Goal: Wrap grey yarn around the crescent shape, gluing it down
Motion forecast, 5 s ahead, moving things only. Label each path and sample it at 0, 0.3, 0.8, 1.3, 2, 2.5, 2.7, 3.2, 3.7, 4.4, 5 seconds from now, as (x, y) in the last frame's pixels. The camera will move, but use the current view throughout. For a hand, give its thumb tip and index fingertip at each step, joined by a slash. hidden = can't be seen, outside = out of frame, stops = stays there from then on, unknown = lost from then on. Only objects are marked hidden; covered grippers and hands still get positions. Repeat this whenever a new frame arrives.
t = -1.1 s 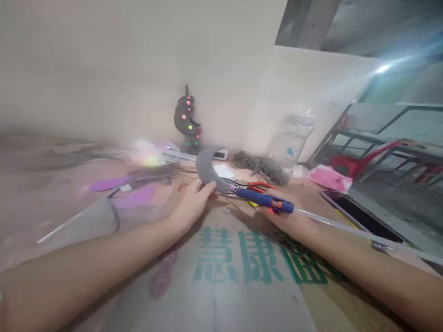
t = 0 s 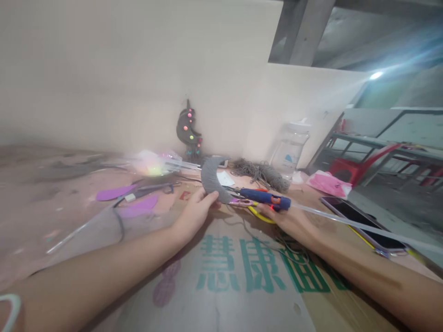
grey yarn-wrapped crescent: (210, 180) (211, 179) (213, 179) (213, 181) (213, 181) (211, 177) (208, 175) (208, 178) (216, 183) (218, 184) (223, 188)
blue hot glue gun: (267, 198) (269, 183) (246, 164) (242, 170) (240, 171) (245, 172) stops
grey yarn strand: (242, 221) (242, 221) (242, 221) (242, 221) (242, 221) (242, 221) (241, 216) (239, 219) (246, 207) stops
left hand: (220, 192)/(219, 195) (222, 192)/(219, 196) (226, 192)/(219, 200) (228, 192)/(221, 199) (227, 192)/(221, 200) (226, 194)/(220, 200) (227, 195)/(220, 200) (224, 192)/(219, 199) (227, 200)/(224, 203) (230, 202)/(225, 206) (234, 206)/(230, 211)
right hand: (258, 203)/(257, 201) (263, 189)/(258, 198) (243, 172)/(244, 175) (243, 175)/(242, 174) (248, 179)/(248, 172) (249, 199)/(255, 207) (240, 212)/(248, 216) (240, 218)/(242, 219) (246, 205)/(246, 211) (248, 202)/(248, 208) (248, 202)/(247, 207)

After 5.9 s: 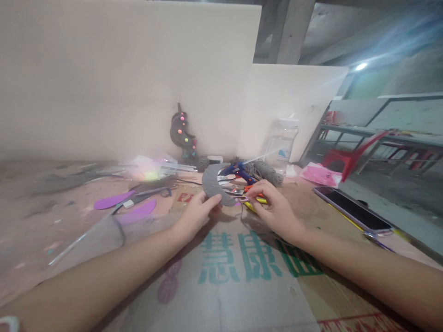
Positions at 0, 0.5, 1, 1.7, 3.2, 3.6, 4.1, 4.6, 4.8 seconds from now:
grey yarn strand: (243, 198) (242, 201) (240, 205) (241, 208) (240, 211) (242, 204) (237, 213) (239, 210) (239, 211)
left hand: (223, 195)/(219, 203) (222, 193)/(218, 201) (223, 195)/(219, 201) (228, 198)/(222, 205) (231, 204)/(225, 208) (229, 201)/(224, 206) (232, 205)/(230, 203) stops
right hand: (252, 197)/(250, 201) (249, 194)/(248, 195) (243, 201)/(242, 206) (243, 202)/(246, 212) (240, 208)/(243, 216) (244, 198)/(248, 207) (236, 212)/(237, 214) (240, 204)/(236, 207) (239, 206)/(236, 207)

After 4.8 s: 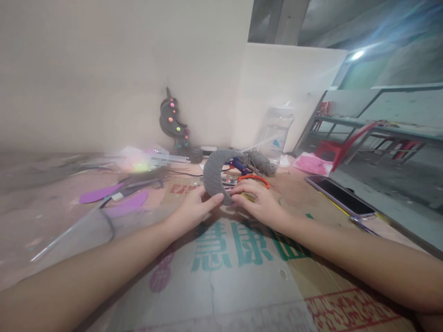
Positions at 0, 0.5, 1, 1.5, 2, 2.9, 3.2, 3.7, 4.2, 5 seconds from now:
yellow-handled scissors: (248, 196) (248, 196) (248, 196) (248, 196) (243, 192) (236, 191) (239, 194) stops
grey yarn strand: (232, 200) (232, 201) (239, 212) (239, 212) (239, 212) hidden hidden hidden hidden hidden
left hand: (227, 195)/(224, 195) (228, 197)/(226, 195) (225, 192)/(219, 195) (222, 190)/(218, 196) (225, 192)/(220, 196) (219, 188)/(216, 194) (220, 188)/(217, 193) stops
right hand: (232, 196)/(230, 197) (233, 194)/(233, 204) (245, 182)/(241, 179) (239, 187)/(234, 181) (243, 189)/(234, 180) (243, 192)/(233, 184) (243, 191)/(241, 190) (240, 197)/(232, 189) (240, 196)/(232, 189) (239, 198)/(231, 193)

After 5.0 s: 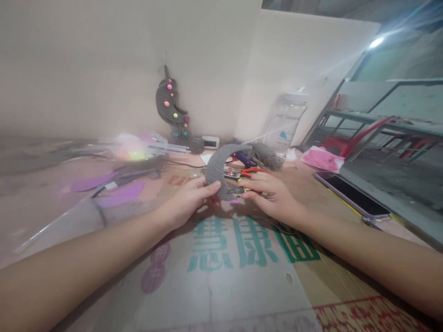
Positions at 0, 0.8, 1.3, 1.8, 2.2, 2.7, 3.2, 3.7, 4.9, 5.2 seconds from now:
left hand: (224, 184)/(220, 191) (224, 184)/(221, 191) (225, 184)/(222, 191) (228, 186)/(223, 192) (229, 186)/(223, 191) (229, 187)/(225, 191) (233, 187)/(227, 191) (230, 187)/(225, 192) (232, 192)/(230, 191) (233, 193)/(231, 192)

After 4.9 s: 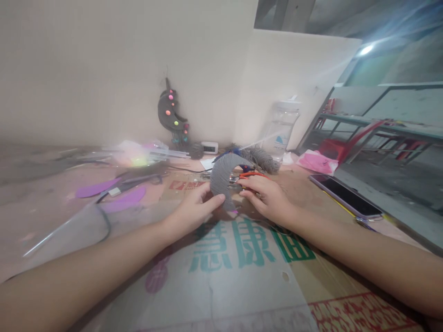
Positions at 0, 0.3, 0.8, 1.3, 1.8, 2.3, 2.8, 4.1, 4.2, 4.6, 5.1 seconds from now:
grey yarn-wrapped crescent: (220, 176) (220, 176) (220, 174) (220, 175) (220, 173) (223, 177) (224, 181) (227, 181) (227, 181) (227, 183) (222, 176)
left hand: (231, 196)/(229, 195) (232, 196)/(230, 196) (232, 195)/(230, 196) (234, 195)/(230, 196) (231, 194)/(225, 197) (233, 197)/(234, 186) (232, 201)/(235, 188) (235, 202)/(240, 187) (235, 203)/(239, 188) (235, 204)/(239, 190) (233, 196)/(232, 191)

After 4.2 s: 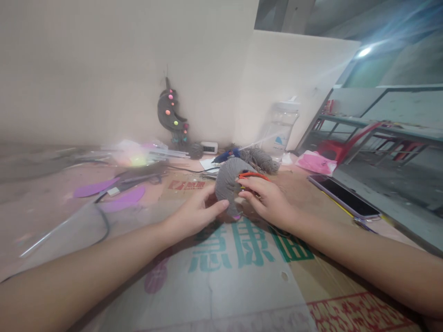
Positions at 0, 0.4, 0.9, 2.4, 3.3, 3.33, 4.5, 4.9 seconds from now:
grey yarn-wrapped crescent: (226, 181) (226, 183) (221, 176) (220, 174) (220, 174) (220, 174) (222, 178) (223, 177)
left hand: (234, 203)/(239, 188) (234, 204)/(239, 190) (232, 196)/(231, 191) (231, 195)/(226, 192) (230, 196)/(228, 190) (230, 196)/(228, 189) (234, 198)/(233, 190) (235, 198)/(234, 190)

